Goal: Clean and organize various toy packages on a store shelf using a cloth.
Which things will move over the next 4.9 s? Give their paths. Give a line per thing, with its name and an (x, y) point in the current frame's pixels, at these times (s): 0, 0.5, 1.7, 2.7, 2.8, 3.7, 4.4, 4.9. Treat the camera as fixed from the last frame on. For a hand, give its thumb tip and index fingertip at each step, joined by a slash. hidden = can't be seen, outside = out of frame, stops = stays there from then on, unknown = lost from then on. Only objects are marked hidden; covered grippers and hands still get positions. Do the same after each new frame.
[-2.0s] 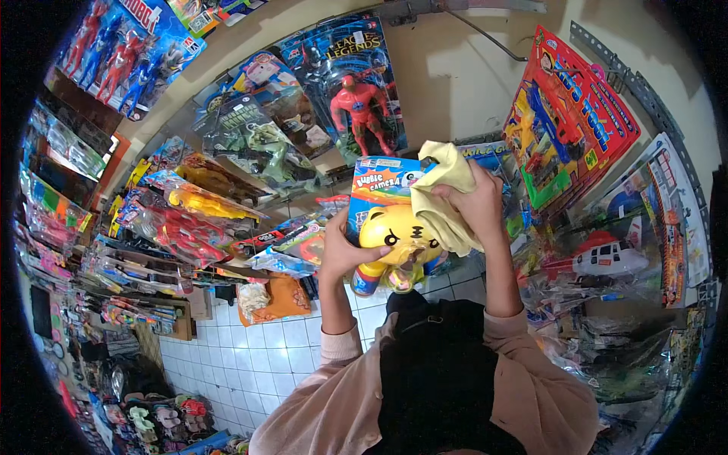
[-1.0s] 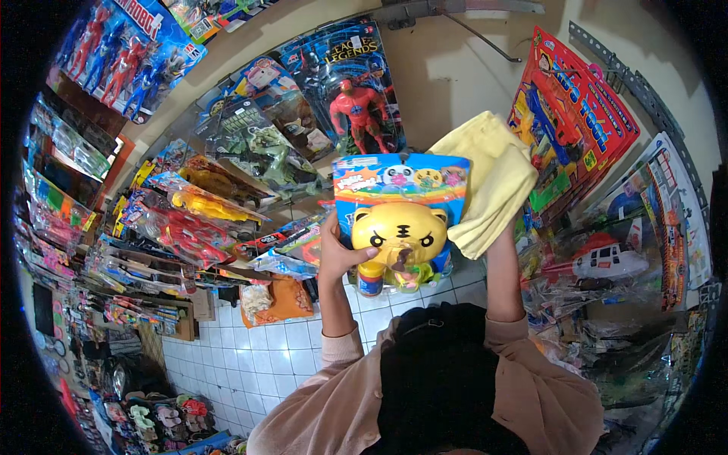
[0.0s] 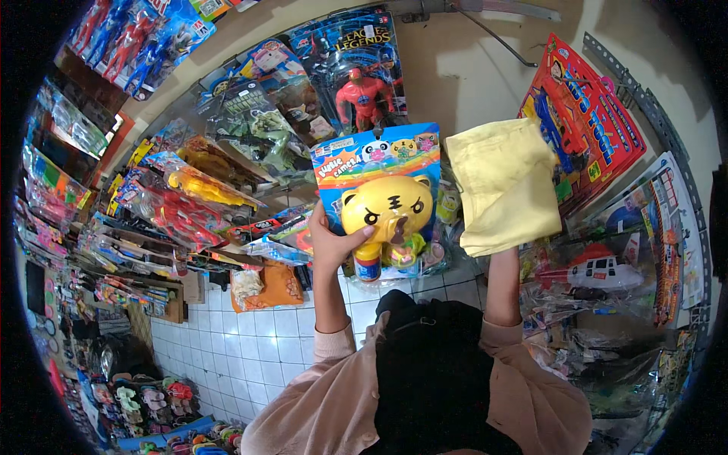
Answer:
yellow tiger bubble camera toy package: (381, 212) (385, 212) (403, 207) (371, 199) (369, 199) (397, 212) (393, 240) (346, 240)
pale yellow cloth: (504, 187) (425, 198) (442, 199) (489, 187) (488, 188) (451, 229) (438, 252) (393, 243)
left hand: (372, 226)/(346, 191) (399, 232)/(373, 195) (414, 227)/(385, 189) (361, 221)/(335, 197) (359, 221)/(333, 197) (415, 246)/(408, 199) (360, 222)/(348, 195) (330, 217)/(323, 215)
right hand: (497, 181)/(483, 175) (440, 225)/(424, 203) (441, 182)/(446, 167) (506, 174)/(491, 161) (504, 175)/(490, 163) (453, 184)/(443, 181) (426, 223)/(435, 209) (364, 223)/(375, 201)

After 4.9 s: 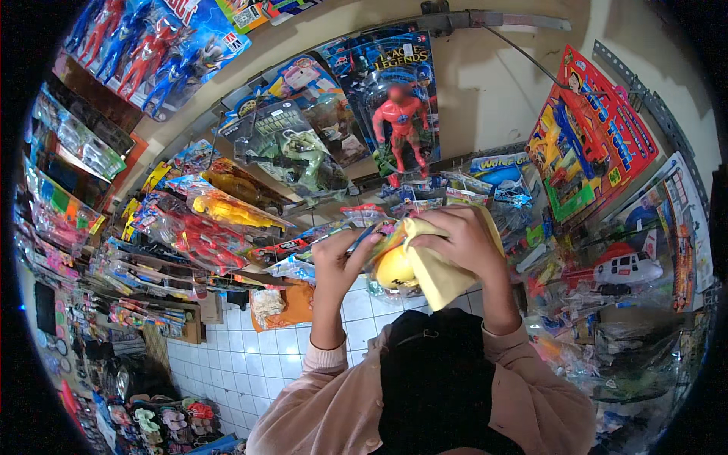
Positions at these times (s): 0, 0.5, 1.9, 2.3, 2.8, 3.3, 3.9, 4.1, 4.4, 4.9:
yellow tiger bubble camera toy package: (395, 259) (355, 240) (349, 240) (392, 238) (421, 248) (447, 234) (453, 240) (455, 228) (445, 214) (433, 218)
pale yellow cloth: (441, 259) (424, 229) (448, 240) (480, 237) (488, 222) (522, 195) (523, 183) (528, 173) (524, 154) (487, 180)
left hand: (377, 237)/(368, 235) (302, 221)/(300, 221) (279, 216)/(292, 223) (320, 209)/(319, 198) (440, 219)/(431, 212) (458, 214)/(447, 210) (462, 211)/(459, 200) (468, 195)/(465, 183) (456, 183)/(444, 173) (443, 183)/(436, 172)
right hand: (414, 242)/(420, 219) (412, 214)/(418, 196) (455, 214)/(451, 204) (485, 199)/(484, 200) (482, 197)/(485, 187) (524, 183)/(529, 171) (495, 208)/(480, 183) (500, 180)/(491, 167) (524, 142)/(525, 133) (484, 179)/(489, 129)

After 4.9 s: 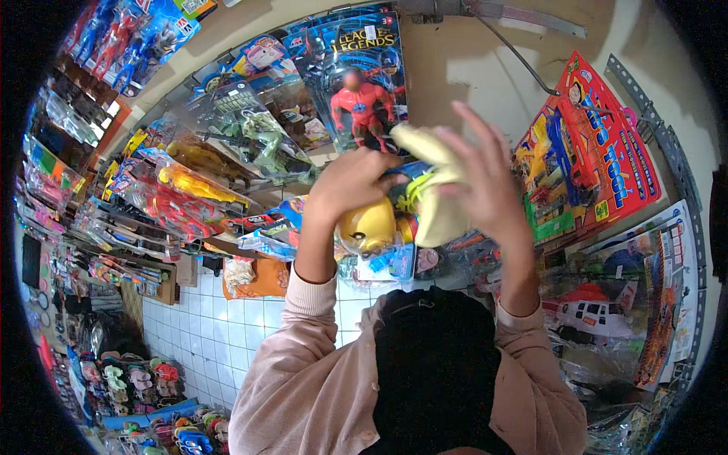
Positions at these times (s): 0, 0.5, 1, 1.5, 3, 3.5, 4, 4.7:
yellow tiger bubble camera toy package: (381, 218) (373, 231) (370, 233) (391, 195) (385, 223) (389, 208) (401, 223) (360, 216)
pale yellow cloth: (440, 188) (441, 213) (462, 193) (442, 189) (426, 195) (442, 218) (523, 158) (405, 150)
left hand: (398, 182)/(393, 169) (393, 195)/(389, 187) (381, 202)/(376, 190) (373, 176)/(362, 181) (368, 221)/(364, 220) (347, 206)/(349, 213) (353, 220)/(354, 226) (317, 211)/(321, 216)
right hand: (439, 186)/(450, 129) (410, 197)/(430, 175) (464, 149)/(458, 152) (469, 192)/(489, 142) (416, 186)/(431, 154) (468, 221)/(464, 196) (517, 170)/(540, 169) (406, 216)/(399, 161)

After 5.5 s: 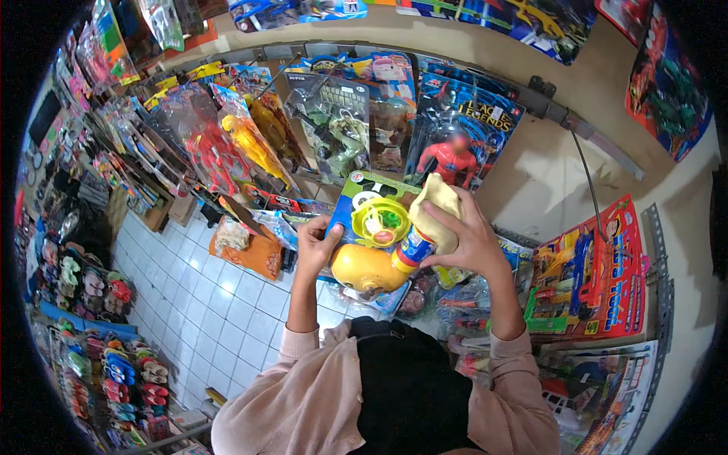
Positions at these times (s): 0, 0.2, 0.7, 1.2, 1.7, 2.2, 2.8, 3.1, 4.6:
yellow tiger bubble camera toy package: (378, 239) (371, 234) (363, 215) (359, 224) (375, 227) (392, 232) (385, 241) (386, 239) (404, 257)
pale yellow cloth: (436, 213) (433, 207) (445, 196) (441, 190) (444, 210) (441, 244) (437, 264) (434, 264) (437, 239)
left hand: (341, 223)/(342, 228) (334, 216)/(336, 220) (321, 205)/(324, 210) (316, 208)/(318, 213) (340, 210)/(339, 199) (393, 234)/(358, 203) (390, 228)/(358, 194) (390, 229)/(354, 198) (386, 256)/(385, 194)
right hand: (426, 263)/(426, 208) (419, 255)/(421, 200) (412, 225)/(438, 193) (444, 205)/(455, 160) (443, 203)/(445, 192) (434, 243)/(449, 231) (445, 272)/(456, 236) (436, 257)/(452, 238) (428, 233)/(439, 214)

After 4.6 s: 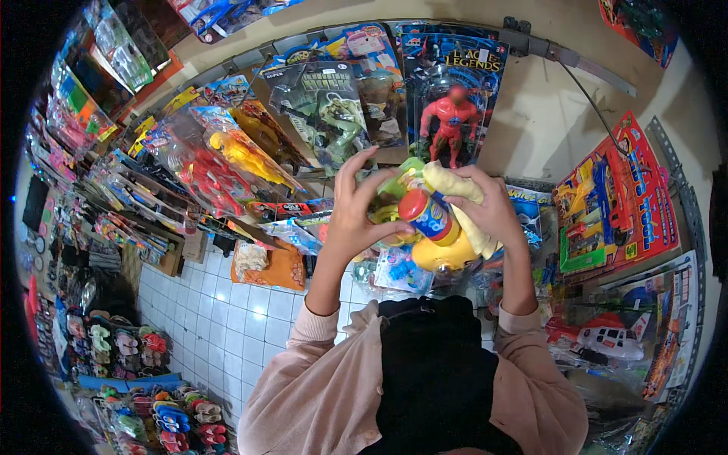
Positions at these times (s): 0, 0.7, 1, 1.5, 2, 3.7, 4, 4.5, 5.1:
yellow tiger bubble camera toy package: (430, 225) (425, 223) (417, 210) (418, 216) (414, 211) (399, 215) (408, 219) (429, 213) (454, 221)
pale yellow cloth: (458, 199) (446, 175) (451, 203) (448, 202) (448, 209) (533, 180) (495, 176) (517, 205) (530, 222)
left hand: (412, 228)/(395, 165) (412, 240)/(396, 205) (403, 227)/(381, 202) (396, 210)/(401, 208) (400, 213)/(405, 210) (326, 208)/(337, 206) (331, 211)/(343, 211) (350, 197)/(357, 193) (385, 192)/(387, 185)
right hand: (448, 195)/(454, 173) (448, 182)/(445, 149) (441, 203)/(455, 173) (444, 193)/(439, 187) (440, 239)/(435, 213) (509, 184)/(510, 163) (460, 191)/(459, 173) (538, 172)/(514, 163) (525, 195)/(519, 188)

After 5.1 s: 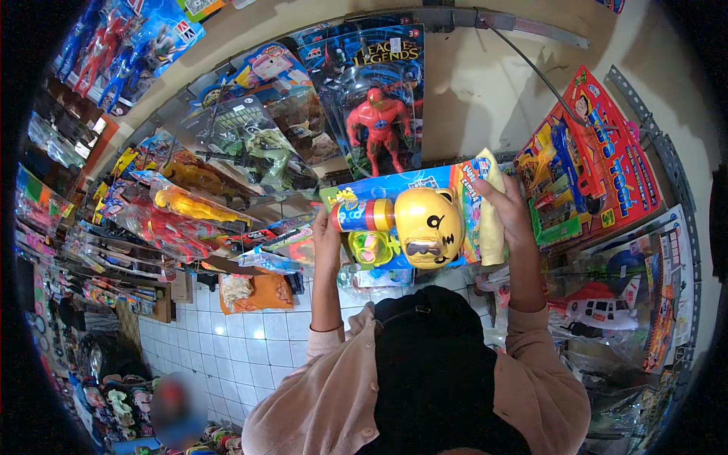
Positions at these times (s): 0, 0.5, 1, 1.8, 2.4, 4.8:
yellow tiger bubble camera toy package: (409, 223) (432, 220) (449, 230) (437, 222) (417, 220) hidden
pale yellow cloth: (490, 209) (504, 208) (512, 224) (528, 212) (474, 224) (461, 216)
left hand: (334, 207)/(337, 197) (447, 260)/(441, 209) (449, 280)/(453, 221) (453, 265)/(427, 206) (451, 258)/(412, 202) unknown
right hand: (480, 182)/(473, 174) (491, 182)/(483, 173) (498, 197)/(491, 184) (529, 198)/(553, 168) (463, 254)/(473, 190) (477, 200)/(468, 188)

